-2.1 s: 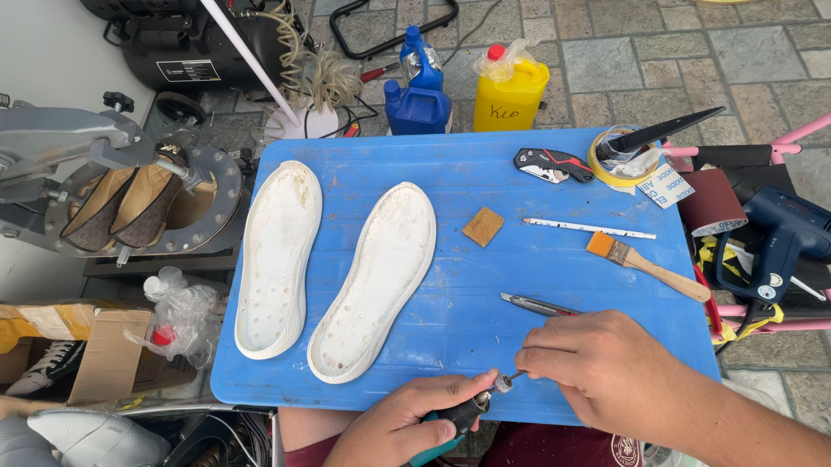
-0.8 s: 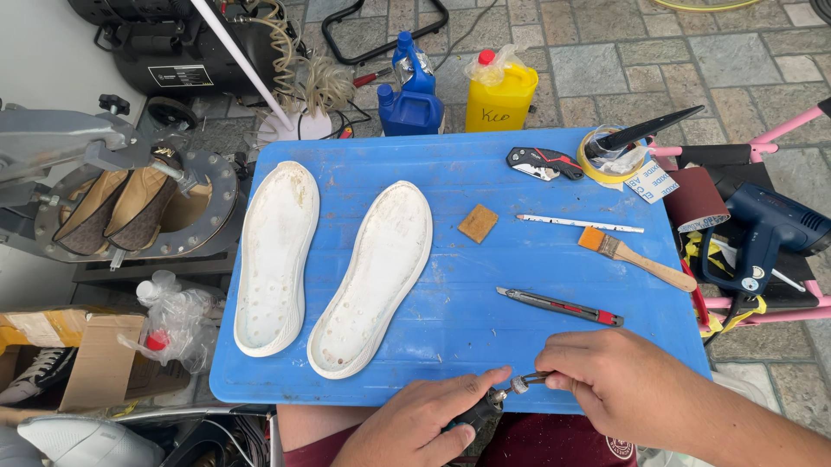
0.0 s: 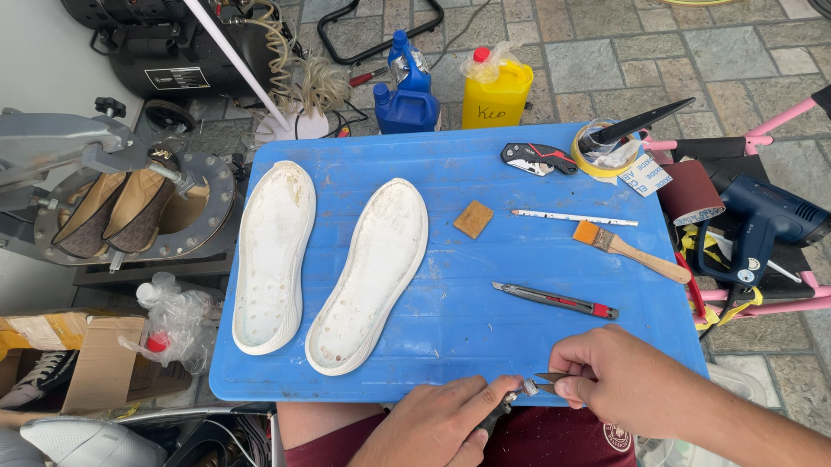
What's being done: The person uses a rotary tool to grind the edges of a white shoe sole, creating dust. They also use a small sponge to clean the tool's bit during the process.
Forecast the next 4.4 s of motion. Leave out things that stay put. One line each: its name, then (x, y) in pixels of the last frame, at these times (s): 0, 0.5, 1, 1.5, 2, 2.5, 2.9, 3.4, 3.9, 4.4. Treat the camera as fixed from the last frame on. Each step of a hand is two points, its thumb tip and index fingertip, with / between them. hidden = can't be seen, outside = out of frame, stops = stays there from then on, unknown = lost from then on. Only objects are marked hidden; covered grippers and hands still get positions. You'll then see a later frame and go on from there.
teal rotary tool: (491, 418) (474, 417) (470, 400) (486, 389) (424, 447) (516, 382) (523, 385) (391, 434) (391, 438) (493, 368)
red-handled thread snips: (552, 381) (537, 375) (526, 369) (525, 369) (526, 368) (536, 375) (544, 378) (564, 384) (564, 383) hidden
left hand: (478, 443)/(512, 378) (468, 431)/(508, 375) (494, 416)/(513, 367) (519, 404)/(510, 377) (523, 385)/(508, 381) (531, 392)/(511, 387) (536, 396)/(512, 390) (541, 400)/(514, 395) (539, 400)/(513, 391) (519, 379)/(506, 374)
right hand: (547, 389)/(561, 397) (555, 387)/(547, 373) (551, 374)/(528, 354) (553, 374)/(530, 354) (553, 371)/(534, 362) (557, 382)/(545, 378) (555, 388)/(538, 379) (543, 393)/(547, 388) (541, 392)/(553, 396) (566, 295)/(573, 295)

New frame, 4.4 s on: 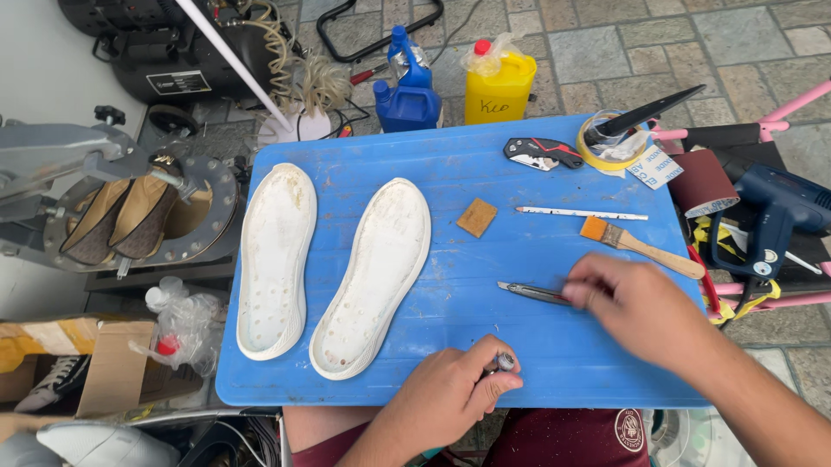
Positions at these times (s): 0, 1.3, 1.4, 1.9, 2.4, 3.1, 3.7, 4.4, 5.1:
teal rotary tool: (493, 367) (428, 359) (431, 336) (432, 269) (414, 292) (414, 292) (414, 292) (436, 320) (443, 333)
small tan sponge block: (476, 217) (491, 236) (490, 236) (489, 239) (487, 239) (487, 239) (487, 239) (513, 239) (490, 224)
left hand: (519, 379)/(506, 373) (461, 265)/(458, 219) (461, 247)/(455, 214) (428, 236)/(423, 209) (325, 262)/(319, 236) (311, 241)/(304, 217) (310, 258)/(293, 226) (487, 253)/(480, 208) (486, 266)/(494, 247)
right hand: (566, 292)/(573, 292) (494, 262)/(490, 224) (494, 264)/(485, 226) (488, 259)/(484, 226) (544, 256)/(551, 222) (551, 162)/(550, 131) (590, 207)/(602, 178) (505, 257)/(508, 226) (489, 249)/(489, 218)

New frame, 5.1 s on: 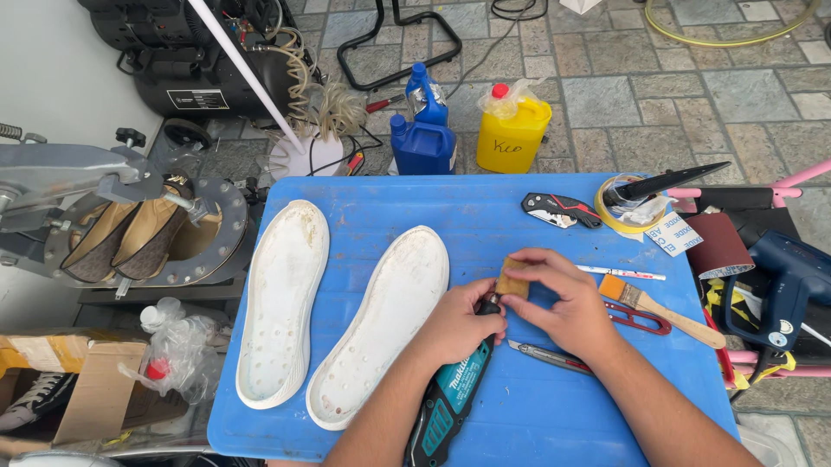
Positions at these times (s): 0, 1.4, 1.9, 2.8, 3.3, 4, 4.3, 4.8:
small tan sponge block: (513, 282) (516, 281) (510, 276) (512, 278) (516, 273) (550, 261) (538, 334) (514, 266)
grey and red snap-off cutter: (552, 357) (552, 357) (552, 357) (552, 357) (552, 357) (552, 357) (552, 357) (612, 339)
left hand: (504, 320)/(513, 299) (501, 312)/(509, 300) (497, 312)/(505, 301) (497, 314)/(507, 301) (501, 315)/(508, 307) (500, 314)/(509, 282) (499, 310)/(508, 284) (493, 310)/(500, 287)
right hand: (509, 303)/(511, 272) (509, 302)/(511, 287) (504, 296)/(503, 278) (508, 301)/(509, 284) (512, 293)/(511, 278) (530, 277)/(533, 242) (526, 349)/(516, 334) (511, 265)/(505, 246)

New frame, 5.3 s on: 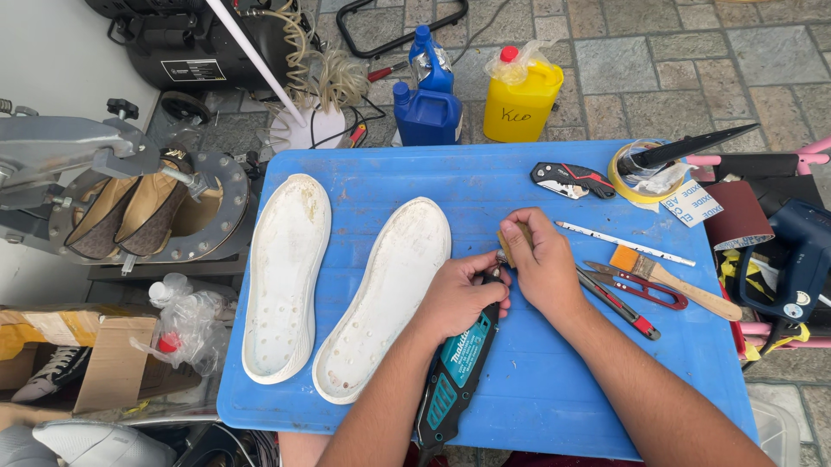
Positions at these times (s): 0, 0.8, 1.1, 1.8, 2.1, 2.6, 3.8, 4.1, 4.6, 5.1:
small tan sponge block: (510, 243) (512, 254) (507, 254) (512, 253) (512, 270) (509, 267) (514, 246) (509, 252) (515, 249) (519, 249)
right hand: (507, 225)/(508, 224) (511, 234)/(510, 238) (509, 232)/(509, 237) (514, 227)/(508, 235) (512, 246)/(508, 249) (505, 245)/(505, 245) (514, 223)/(518, 227) (505, 235)/(509, 238) (498, 234)/(504, 237) (498, 240)/(509, 239)

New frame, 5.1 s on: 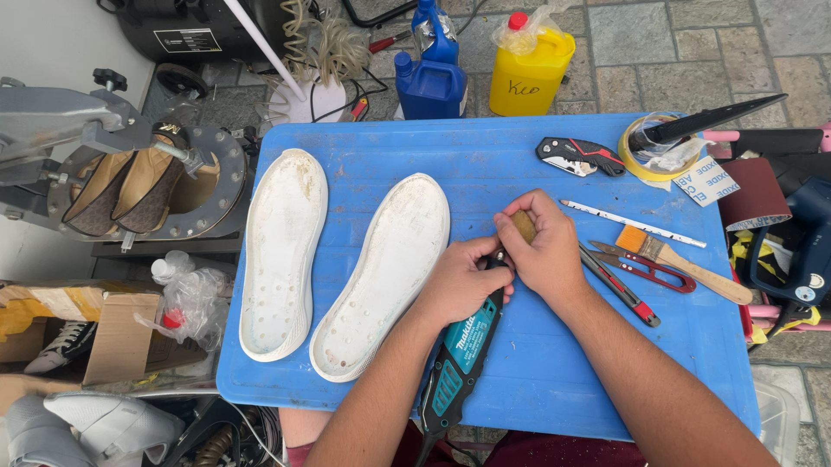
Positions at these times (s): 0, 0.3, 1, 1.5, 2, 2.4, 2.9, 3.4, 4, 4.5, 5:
left hand: (509, 271)/(519, 260) (509, 268)/(521, 255) (518, 275)/(526, 267) (514, 275)/(519, 263) (513, 274)/(524, 241) (512, 273)/(520, 253) (512, 273)/(521, 245) (509, 272)/(512, 238) (515, 277)/(517, 239) (514, 277)/(511, 247) (513, 278)/(510, 244)
right hand: (499, 218)/(511, 216) (507, 214)/(514, 217) (513, 208)/(520, 209) (505, 211)/(514, 214) (512, 202)/(521, 205) (507, 207)/(517, 209) (508, 203)/(515, 206) (515, 217)/(516, 221) (515, 202)/(516, 212) (504, 216)/(512, 217) (504, 210)/(511, 212)

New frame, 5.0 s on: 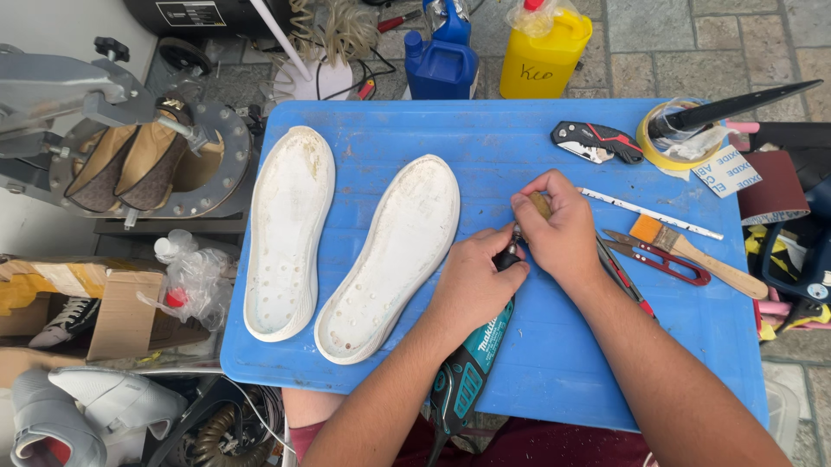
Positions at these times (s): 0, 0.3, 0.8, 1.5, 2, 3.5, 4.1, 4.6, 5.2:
teal rotary tool: (476, 348) (474, 347) (473, 344) (477, 347) (477, 351) (471, 340) (462, 334) (461, 338) (469, 340)
small tan sponge block: (536, 208) (533, 227) (532, 227) (543, 202) (533, 206) (529, 225) (538, 233) (547, 222) (561, 208)
left hand: (527, 269)/(525, 234) (524, 267)/(523, 236) (521, 269)/(523, 233) (528, 265)/(522, 220) (524, 267)/(517, 223) (521, 262)/(519, 234) (511, 246)/(520, 234) (516, 253)/(526, 242) (517, 259)/(517, 234)
right hand: (518, 199)/(526, 201) (516, 218)/(522, 217) (516, 217)/(520, 216) (524, 195)/(531, 196) (513, 198)/(521, 199) (529, 208)/(518, 200) (532, 214)/(516, 203) (517, 222)/(517, 226) (529, 204)/(537, 193)

